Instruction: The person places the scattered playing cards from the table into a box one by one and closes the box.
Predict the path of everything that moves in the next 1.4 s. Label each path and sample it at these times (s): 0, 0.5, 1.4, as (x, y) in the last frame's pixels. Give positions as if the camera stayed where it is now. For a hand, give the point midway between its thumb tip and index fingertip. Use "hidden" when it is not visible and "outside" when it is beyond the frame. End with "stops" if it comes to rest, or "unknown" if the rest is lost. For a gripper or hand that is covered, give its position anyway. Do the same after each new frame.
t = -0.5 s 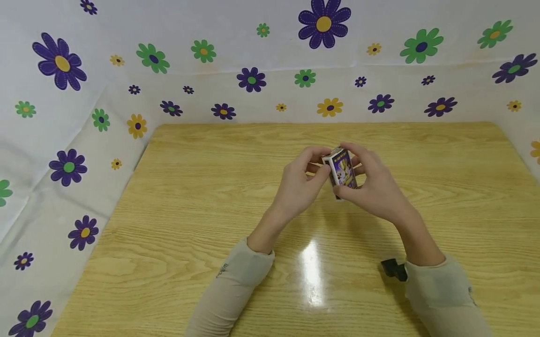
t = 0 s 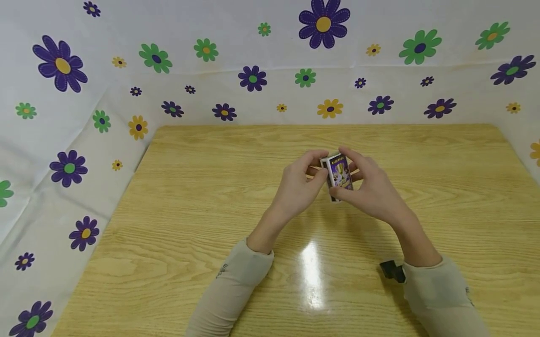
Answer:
left hand: (316, 164) (305, 157) (282, 153)

